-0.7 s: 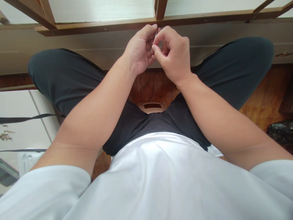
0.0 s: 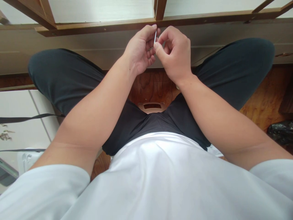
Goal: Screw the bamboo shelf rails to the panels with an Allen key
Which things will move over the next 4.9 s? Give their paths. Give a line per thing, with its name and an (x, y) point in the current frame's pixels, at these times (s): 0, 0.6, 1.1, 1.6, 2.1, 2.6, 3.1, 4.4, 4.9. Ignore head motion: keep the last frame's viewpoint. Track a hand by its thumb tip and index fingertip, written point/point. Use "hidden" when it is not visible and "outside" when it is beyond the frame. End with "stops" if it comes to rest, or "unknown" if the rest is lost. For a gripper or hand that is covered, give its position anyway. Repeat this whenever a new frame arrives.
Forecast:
right hand: (158, 45)/(161, 50) (159, 46)/(161, 55) (159, 49)/(159, 56) (156, 51)/(159, 56) (161, 47)/(162, 55) (159, 47)/(161, 53) (153, 51)/(158, 55) (157, 47)/(163, 53) (158, 45)/(164, 52)

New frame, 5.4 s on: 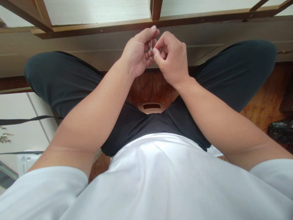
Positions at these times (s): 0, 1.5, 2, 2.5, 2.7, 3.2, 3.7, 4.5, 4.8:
silver Allen key: (152, 44) (148, 39) (146, 36) (147, 36) (147, 37) (148, 38) (148, 42) (149, 45) (150, 44)
right hand: (157, 50)/(158, 54) (147, 51)/(148, 52) (147, 51)/(148, 54) (147, 51)/(148, 55) (147, 51)/(149, 54) (149, 51)/(149, 53) (150, 48)/(150, 51) (151, 51)/(150, 58) (151, 51)/(149, 58)

